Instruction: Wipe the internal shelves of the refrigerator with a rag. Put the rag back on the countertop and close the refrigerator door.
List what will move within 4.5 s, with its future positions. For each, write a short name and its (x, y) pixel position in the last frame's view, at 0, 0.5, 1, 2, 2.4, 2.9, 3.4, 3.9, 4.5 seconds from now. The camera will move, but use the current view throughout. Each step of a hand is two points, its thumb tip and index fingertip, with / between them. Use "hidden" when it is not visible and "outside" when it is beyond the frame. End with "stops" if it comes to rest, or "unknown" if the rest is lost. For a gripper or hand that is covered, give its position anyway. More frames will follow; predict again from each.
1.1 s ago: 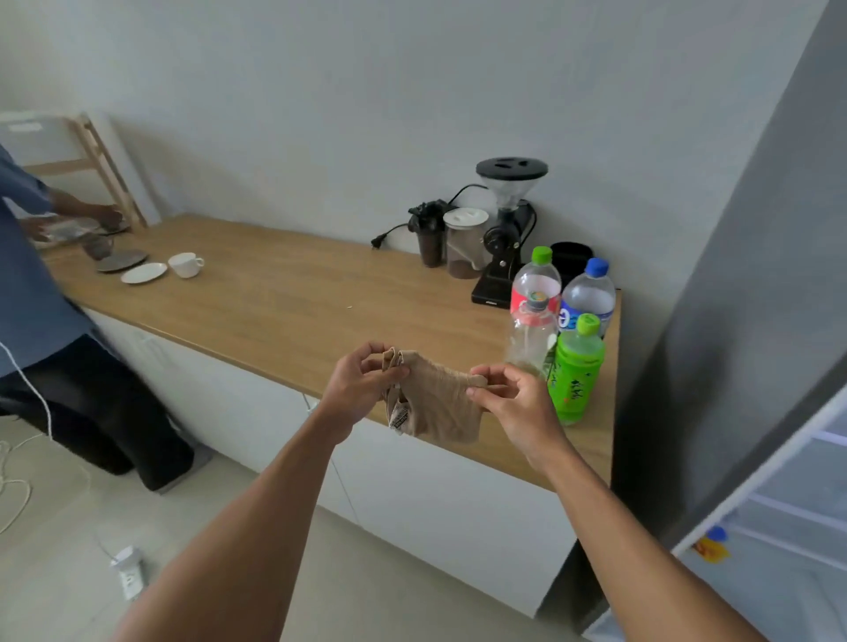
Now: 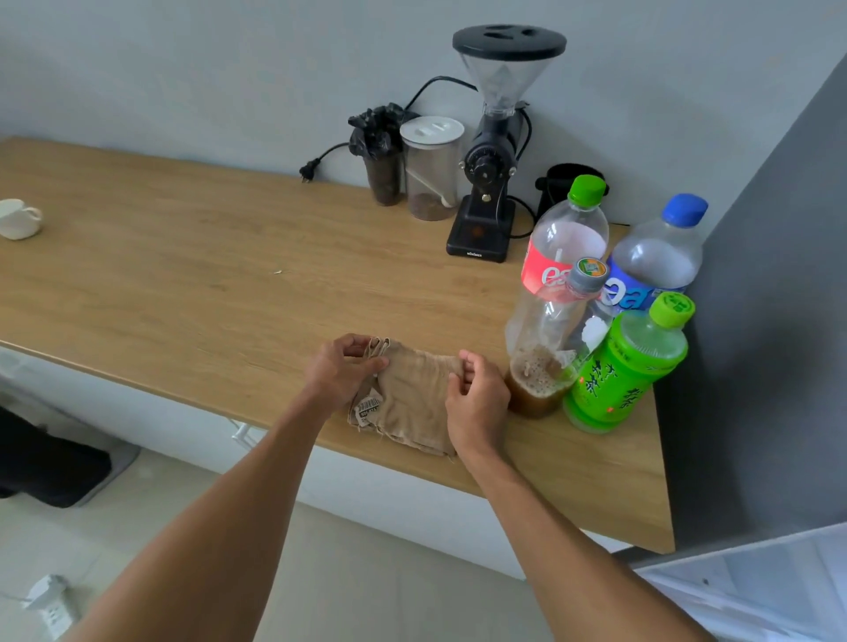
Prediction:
beige cloth rag: (410, 396) (412, 390) (387, 367) stops
left hand: (387, 360)/(375, 345) (393, 368)/(366, 341) (564, 483)/(556, 458) unknown
right hand: (454, 374)/(460, 351) (450, 393)/(453, 383) (677, 607)/(680, 603) unknown

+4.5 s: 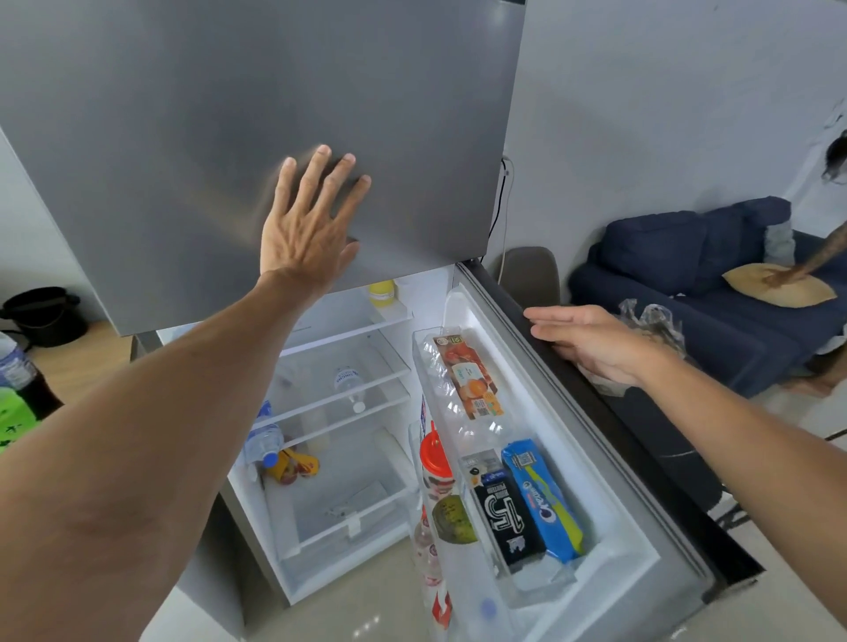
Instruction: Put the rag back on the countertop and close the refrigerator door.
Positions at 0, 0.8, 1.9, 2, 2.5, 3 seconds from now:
gray lower refrigerator door: (523, 477) (412, 473) (339, 451) (334, 448) (331, 434) (335, 433)
left hand: (351, 237)/(357, 169) (343, 239)/(339, 162) (317, 236)/(301, 151) stops
right hand: (534, 335)/(525, 316) (491, 302)/(468, 317) (439, 264)/(393, 297) (439, 263)/(388, 293) (427, 255)/(383, 285) (407, 246)/(401, 274)

